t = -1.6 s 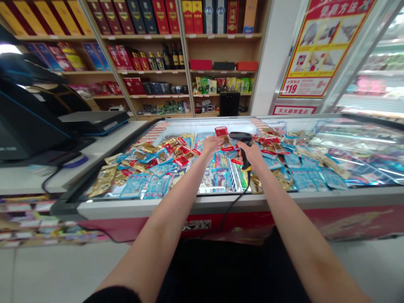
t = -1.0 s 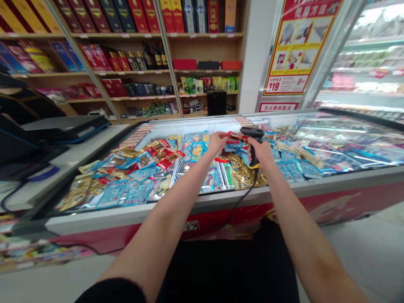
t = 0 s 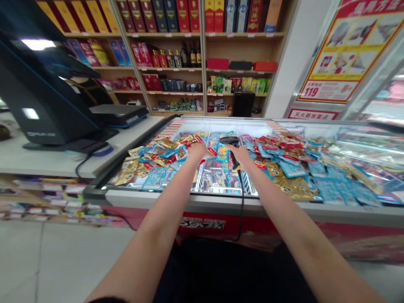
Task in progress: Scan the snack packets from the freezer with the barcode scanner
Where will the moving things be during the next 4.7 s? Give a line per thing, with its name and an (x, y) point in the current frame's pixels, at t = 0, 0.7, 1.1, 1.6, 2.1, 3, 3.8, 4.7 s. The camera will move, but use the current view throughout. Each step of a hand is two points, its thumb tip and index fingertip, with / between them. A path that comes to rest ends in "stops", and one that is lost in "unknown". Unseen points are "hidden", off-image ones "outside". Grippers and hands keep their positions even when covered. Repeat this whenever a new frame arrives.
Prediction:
black and yellow barcode scanner: (232, 149) (235, 145) (235, 144) (234, 144) (235, 145) (235, 146) (242, 148) (305, 148)
red snack packet: (206, 149) (213, 140) (214, 136) (214, 136) (214, 136) (213, 137) (224, 142) (282, 144)
left hand: (211, 157)/(203, 150) (214, 141)/(213, 137) (215, 140)/(217, 136) (215, 140)/(216, 136) (214, 140)/(215, 135) (213, 140)/(214, 136) (224, 144)/(223, 137) (269, 144)/(272, 136)
right hand: (227, 146)/(230, 151) (230, 142)/(232, 147) (230, 140)/(234, 148) (229, 141)/(233, 148) (229, 141)/(233, 148) (229, 142)/(233, 149) (237, 143)/(241, 149) (297, 140)/(299, 149)

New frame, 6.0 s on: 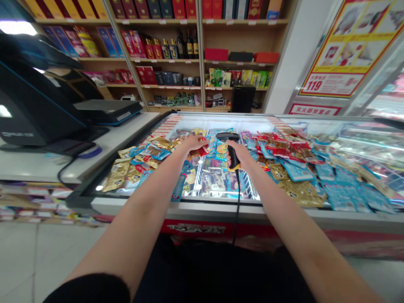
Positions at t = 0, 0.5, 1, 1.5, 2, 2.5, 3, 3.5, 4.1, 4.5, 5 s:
black and yellow barcode scanner: (230, 145) (238, 143) (237, 144) (233, 145) (234, 146) (228, 149) (227, 150) (228, 150) (273, 149) (299, 153) (264, 151)
bunch of red snack packets: (200, 151) (212, 169) (210, 175) stops
gold snack packet: hidden hidden hidden (201, 147) (206, 142) (207, 138) (208, 138) (212, 137) (246, 138) (272, 142) (272, 141)
left hand: (210, 144)/(202, 141) (226, 149)/(219, 150) (211, 148)/(210, 149) (209, 154)/(201, 146) (202, 147)/(201, 140) (207, 139)/(202, 135) (207, 138)/(202, 135) (210, 138)/(205, 135) (244, 136)/(237, 133) (263, 146)/(266, 141) (230, 147)/(233, 141)
right hand: (226, 142)/(228, 148) (233, 138)/(235, 144) (233, 139)/(234, 144) (229, 141)/(232, 147) (229, 142)/(231, 147) (221, 147)/(228, 154) (220, 149)/(227, 156) (220, 150)/(227, 155) (264, 144)/(270, 151) (290, 146)/(295, 154) (256, 147)/(262, 155)

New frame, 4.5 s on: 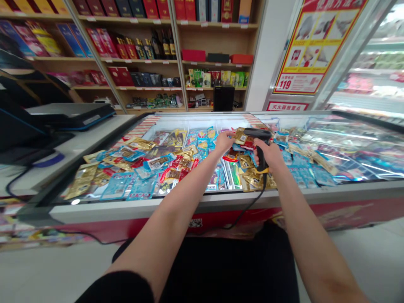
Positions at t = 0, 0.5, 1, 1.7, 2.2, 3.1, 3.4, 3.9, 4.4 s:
black and yellow barcode scanner: (259, 144) (231, 145) (200, 145) (204, 146) (204, 146) (205, 143) stops
gold snack packet: (189, 154) (189, 154) (189, 154) (188, 154) (187, 153) (180, 138) stops
left hand: (234, 141)/(237, 137) (205, 144)/(208, 139) (180, 156)/(183, 152) (181, 159)/(181, 153) (181, 159)/(181, 153) (181, 142)/(175, 139) (182, 138)/(177, 138) (183, 139)/(179, 137) (180, 138)/(175, 136)
right hand: (252, 139)/(257, 145) (224, 142)/(229, 149) (196, 144)/(198, 148) (198, 144)/(202, 148) (198, 144)/(202, 148) (199, 141)/(202, 146) stops

